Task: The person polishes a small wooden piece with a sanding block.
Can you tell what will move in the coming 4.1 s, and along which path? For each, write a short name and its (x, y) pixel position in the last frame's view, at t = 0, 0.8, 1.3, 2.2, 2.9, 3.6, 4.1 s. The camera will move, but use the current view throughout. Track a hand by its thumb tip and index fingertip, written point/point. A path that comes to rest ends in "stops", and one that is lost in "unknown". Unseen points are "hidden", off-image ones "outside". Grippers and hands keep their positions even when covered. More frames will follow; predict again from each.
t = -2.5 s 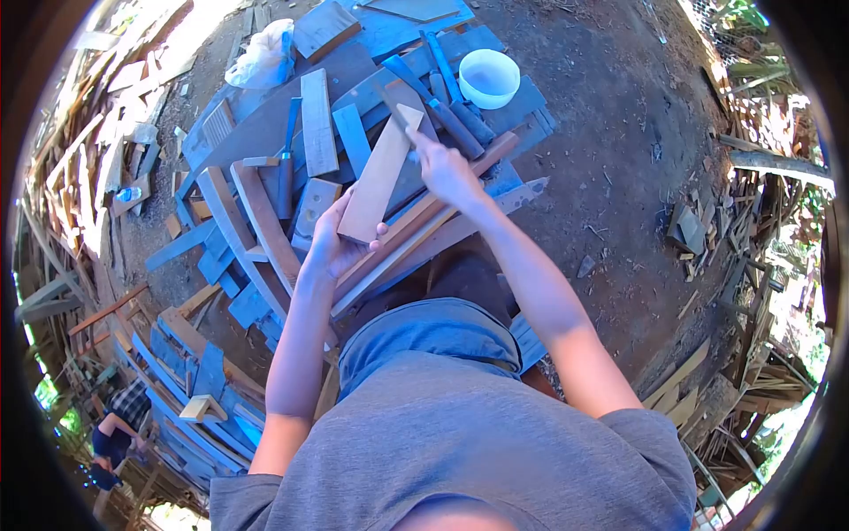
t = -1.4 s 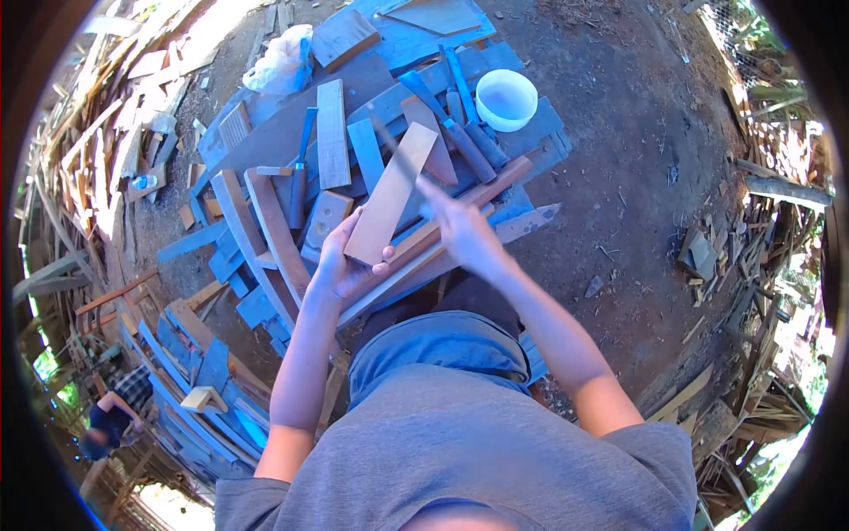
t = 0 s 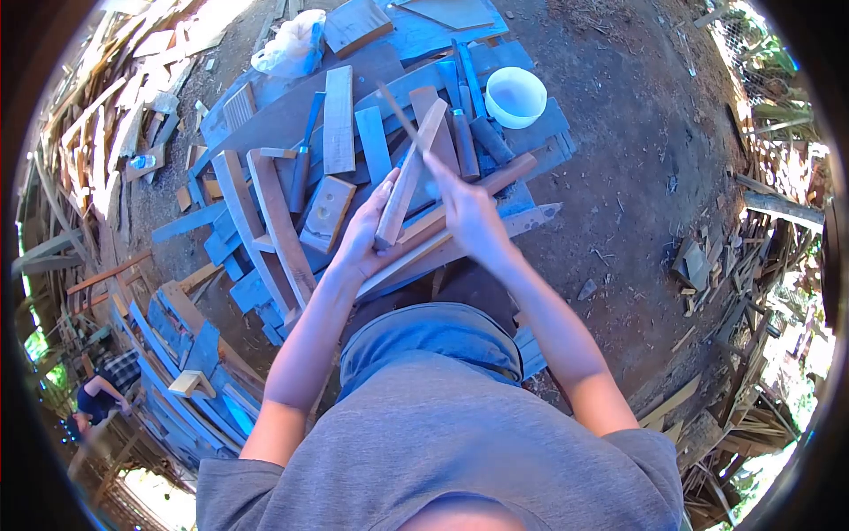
small flat light wooden piece: (410, 174) (412, 171) (408, 175) (405, 178) (427, 165) (436, 163) (419, 170)
long thin metal file: (406, 123) (413, 107) (431, 92) (437, 105) (392, 128) (447, 104) (405, 144)
left hand: (385, 185)/(399, 172) (384, 184)/(400, 174) (382, 187)/(398, 173) (376, 189)/(405, 199) (405, 189)/(431, 180) (423, 187)/(445, 190) (399, 194)/(430, 187)
right hand: (441, 191)/(430, 151) (440, 172)/(432, 136) (451, 140)/(444, 111) (462, 130)/(453, 103) (458, 170)/(434, 145) (477, 135)/(457, 110) (456, 200)/(443, 167)

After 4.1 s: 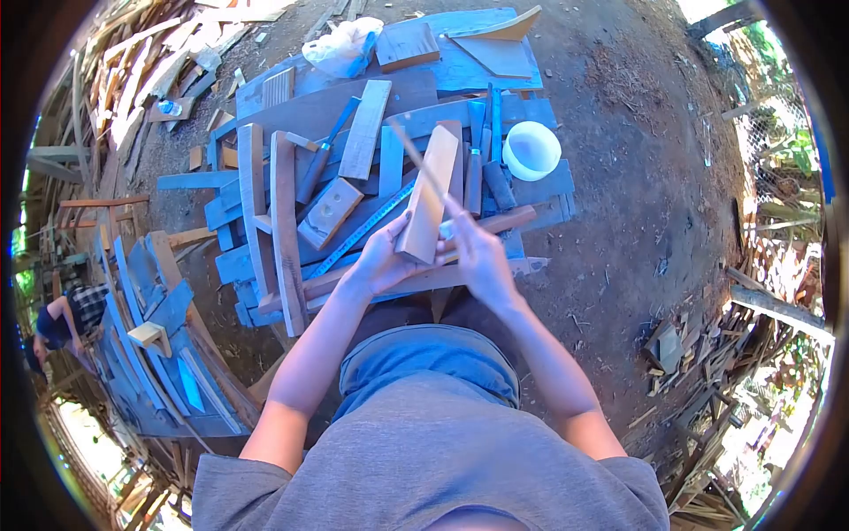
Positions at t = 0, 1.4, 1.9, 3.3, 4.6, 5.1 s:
small flat light wooden piece: (428, 194) (414, 222) (391, 173) (425, 198) stops
long thin metal file: (423, 166) (457, 110) (488, 144) (415, 168) (414, 169) (451, 133)
left hand: (404, 211)/(434, 212) (375, 235)/(394, 215) (441, 200)/(435, 170) (405, 202)/(417, 191) stops
right hand: (455, 229)/(451, 196) (469, 159)/(479, 127) (466, 204)/(472, 185) (441, 241)/(433, 199) (444, 232)/(432, 192) (467, 180)/(463, 151)

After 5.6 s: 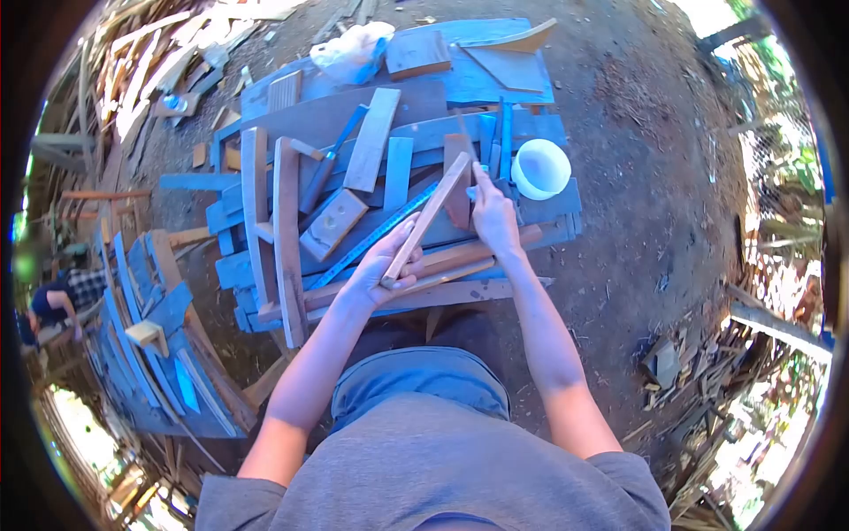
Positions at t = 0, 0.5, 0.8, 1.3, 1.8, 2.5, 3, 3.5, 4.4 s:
long thin metal file: (470, 146) (437, 161) (431, 148) (456, 153) (469, 152) (466, 148) (437, 183) (444, 172) (463, 148)
left hand: (408, 224)/(421, 215) (399, 227)/(420, 220) (385, 211)/(421, 220) (389, 216)/(423, 227) (392, 221)/(411, 215) (390, 222)/(410, 218) (419, 232)/(434, 228) (419, 216)/(426, 203) (412, 215)/(422, 204)
right hand: (483, 193)/(481, 163) (451, 222)/(447, 189) (452, 193)/(447, 168) (470, 201)/(467, 174) (478, 201)/(473, 173) (478, 193)/(474, 170) (458, 245)/(454, 209) (466, 237)/(459, 202) (471, 203)/(471, 172)

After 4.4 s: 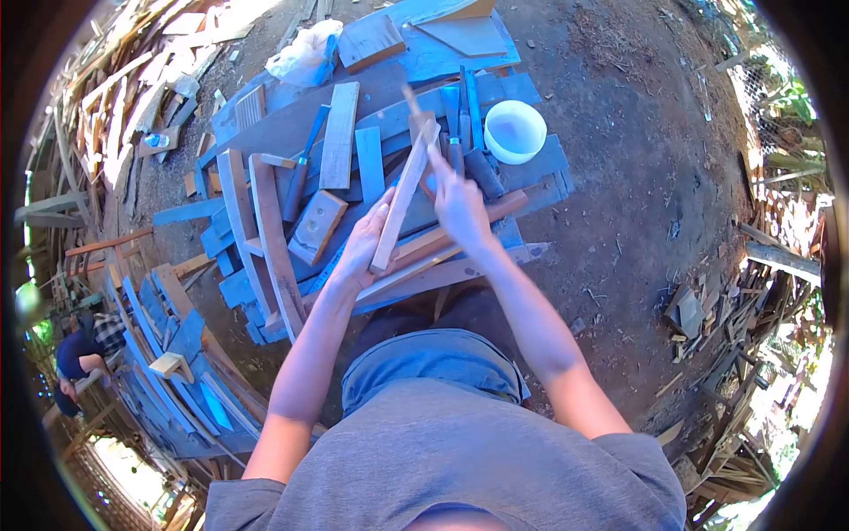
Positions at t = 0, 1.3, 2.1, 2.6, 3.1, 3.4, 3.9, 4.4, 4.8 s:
long thin metal file: (422, 126) (385, 161) (388, 167) (401, 125) (402, 149) (396, 131) (401, 150) (420, 105) (401, 119)
right hand: (442, 181)/(436, 149) (424, 221)/(410, 185) (426, 231)/(410, 192) (426, 188)/(413, 155) (431, 215)/(418, 179) (421, 183)/(410, 153) (433, 211)/(419, 182) (438, 155)/(430, 131) (420, 164)/(413, 138)

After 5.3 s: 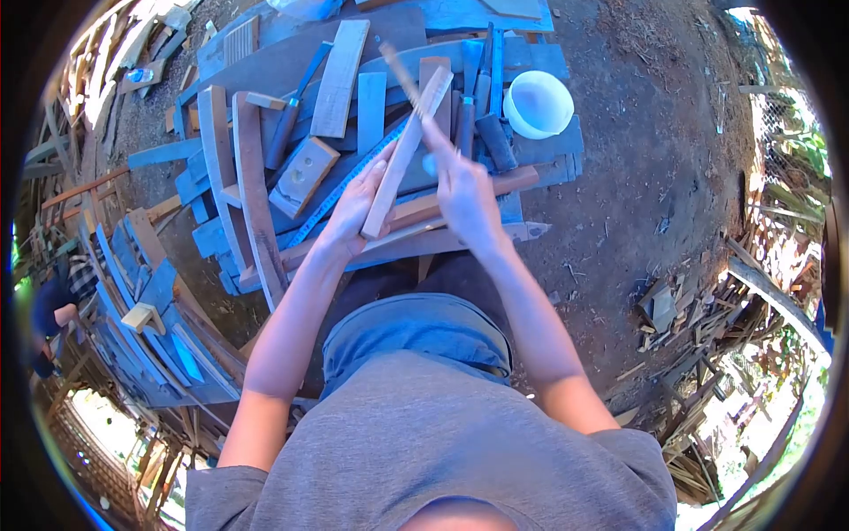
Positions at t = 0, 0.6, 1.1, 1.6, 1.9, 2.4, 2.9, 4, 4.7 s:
long thin metal file: (410, 88) (429, 82) (467, 77) (391, 111) (417, 93) (458, 70) (442, 68) (435, 63) (449, 62)
left hand: (382, 162)/(393, 147) (384, 159)/(394, 144) (385, 159)/(395, 145) (378, 144)/(394, 140) (388, 148)/(404, 134) (397, 144)/(403, 132) (390, 142)/(400, 130) (381, 147)/(400, 145) (389, 135)/(410, 155)
right hand: (438, 157)/(429, 122) (446, 145)/(440, 112) (476, 134)/(476, 102) (430, 180)/(417, 139) (438, 170)/(433, 138) (463, 119)/(459, 96) (449, 133)/(445, 103) (448, 125)/(445, 94) (458, 116)/(453, 86)

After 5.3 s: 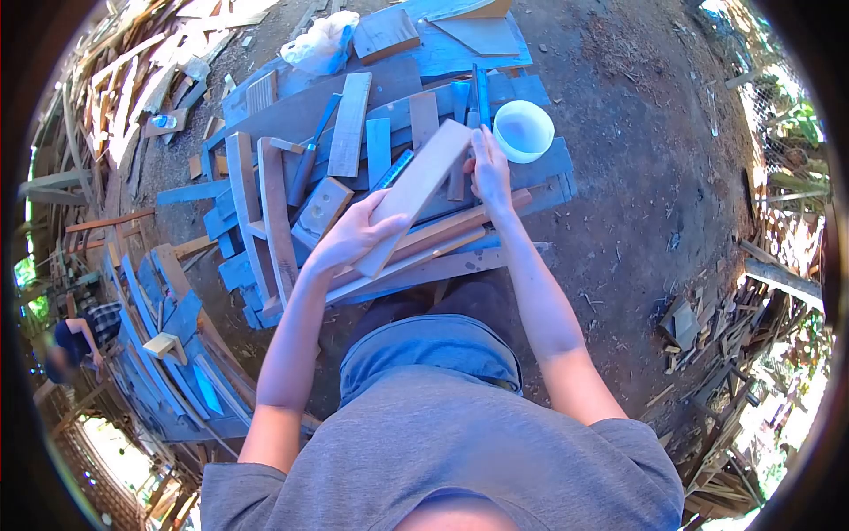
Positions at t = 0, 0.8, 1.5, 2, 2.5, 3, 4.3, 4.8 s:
small flat light wooden piece: (414, 194) (392, 145) (415, 173) (420, 170) (398, 163) (388, 164) (385, 166) (401, 170)
long thin metal file: (479, 106) (490, 125) (432, 113) (415, 133) (399, 104) (382, 140) (386, 137) (443, 100)
left hand: (411, 218)/(398, 192) (425, 165)/(410, 140) (377, 190)/(407, 181) (381, 181)/(414, 185) (362, 184)/(392, 178) (348, 182)/(379, 180) (345, 180)/(374, 184) (379, 190)/(395, 192)
right hand: (474, 134)/(484, 125) (447, 189)/(478, 163) (447, 157)/(444, 138) (443, 185)/(436, 165) (427, 144)/(419, 121) (417, 197)/(405, 166) (414, 194)/(401, 163) (455, 134)/(448, 123)

